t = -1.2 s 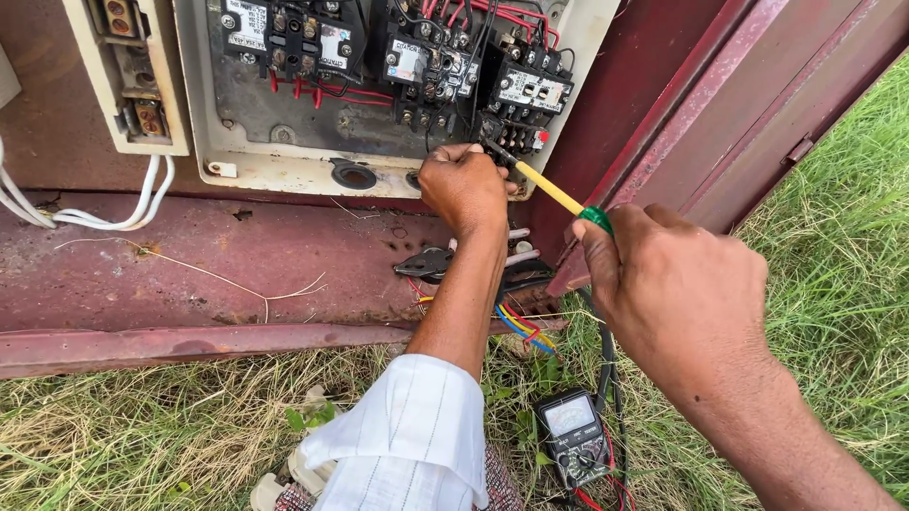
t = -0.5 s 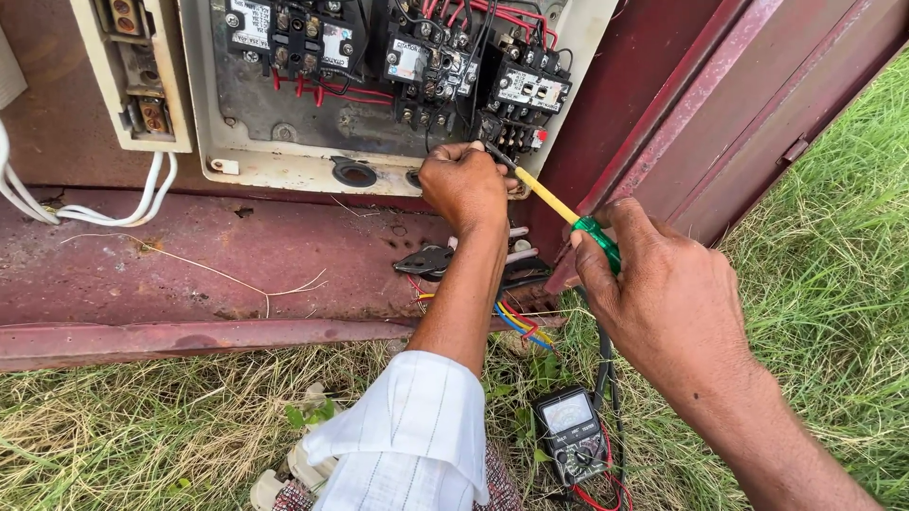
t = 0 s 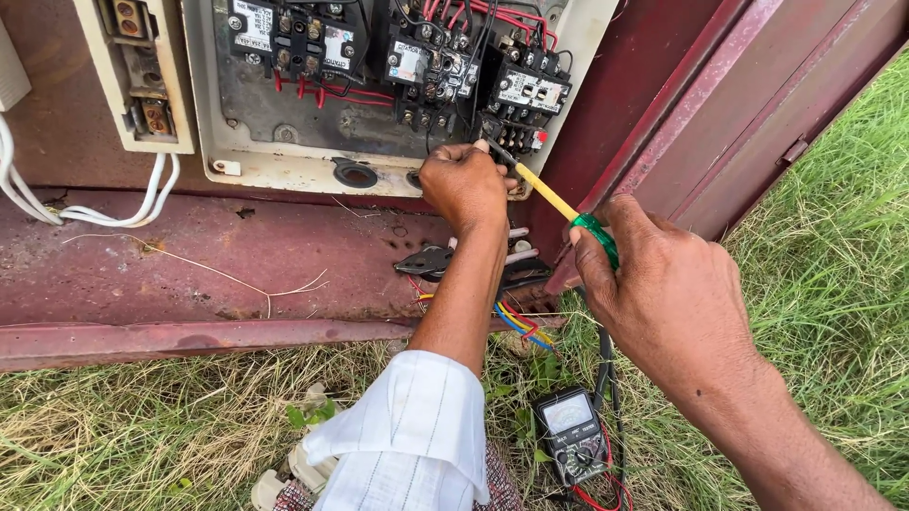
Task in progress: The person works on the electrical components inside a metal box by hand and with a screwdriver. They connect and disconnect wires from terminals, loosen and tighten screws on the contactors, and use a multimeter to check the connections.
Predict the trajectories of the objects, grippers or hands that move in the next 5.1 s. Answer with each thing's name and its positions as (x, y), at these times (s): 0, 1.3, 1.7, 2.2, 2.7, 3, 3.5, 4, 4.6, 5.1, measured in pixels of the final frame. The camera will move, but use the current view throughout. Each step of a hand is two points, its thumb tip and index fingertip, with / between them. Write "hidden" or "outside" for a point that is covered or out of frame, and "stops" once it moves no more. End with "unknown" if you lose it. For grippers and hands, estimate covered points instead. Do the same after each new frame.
yellow screwdriver with green handle: (560, 206) (561, 184) (560, 178) (554, 194) (564, 185) (567, 190) (562, 190) (602, 232) (576, 229) (566, 233)
left hand: (483, 142)/(485, 149) (478, 147)/(479, 143) (475, 150)/(468, 139) (521, 152)/(518, 144) (528, 136)/(511, 130) (527, 143)/(510, 138) (525, 136)/(509, 133) (477, 208)/(486, 184) (488, 211)/(497, 189) (499, 196)/(508, 182)
right hand: (577, 240)/(608, 227) (576, 212)/(636, 225) (566, 207)/(617, 198) (568, 211)/(603, 206) (580, 202)/(618, 217) (584, 226)/(617, 203) (564, 213)/(603, 212) (626, 279)/(629, 293) (599, 269)/(559, 281) (583, 273)/(555, 282)

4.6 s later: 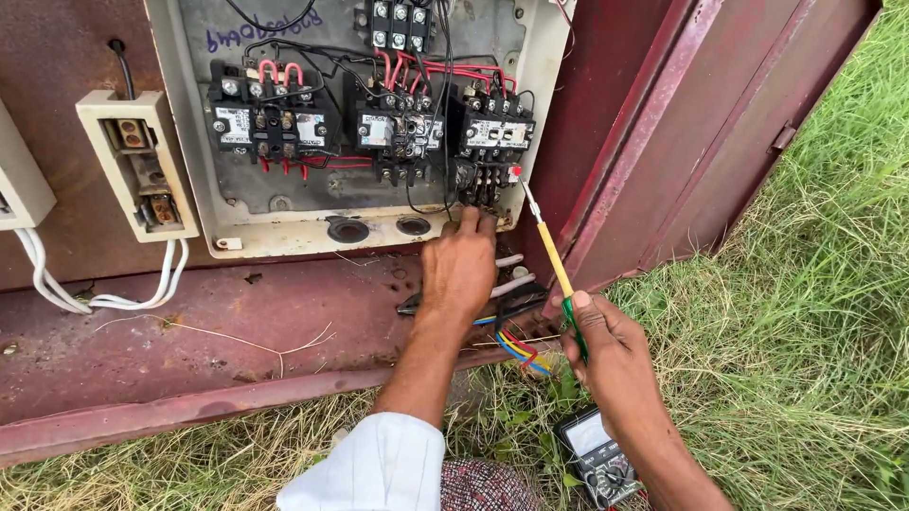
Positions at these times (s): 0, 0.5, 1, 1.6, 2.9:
yellow screwdriver with green handle: (555, 261) (549, 264) (525, 217) (535, 224) (497, 322)
left hand: (476, 250)/(482, 228) (483, 236)/(489, 221) (491, 258)/(499, 250) (489, 262)/(496, 256) (420, 245)/(423, 240)
right hand: (581, 298)/(547, 312) (569, 302)/(546, 312) (512, 271)/(515, 246) (511, 260)/(505, 268) (516, 338)/(523, 336)

